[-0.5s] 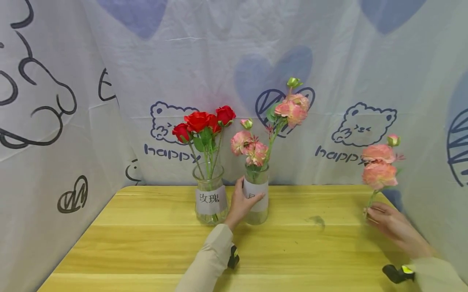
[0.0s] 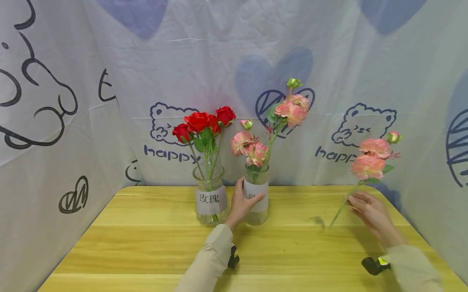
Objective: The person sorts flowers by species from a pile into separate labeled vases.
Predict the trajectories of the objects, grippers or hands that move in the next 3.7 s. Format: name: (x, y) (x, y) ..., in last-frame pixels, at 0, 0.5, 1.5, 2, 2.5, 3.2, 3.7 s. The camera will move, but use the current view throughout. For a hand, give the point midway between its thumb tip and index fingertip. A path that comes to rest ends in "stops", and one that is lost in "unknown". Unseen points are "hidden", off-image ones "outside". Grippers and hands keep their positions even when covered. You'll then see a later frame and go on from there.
pink flower stem: (367, 172) (346, 153) (315, 123) (310, 129) (295, 130) (266, 131) (260, 140)
right hand: (341, 193) (316, 171) (283, 144) (277, 147) (270, 152) (259, 158) (261, 164)

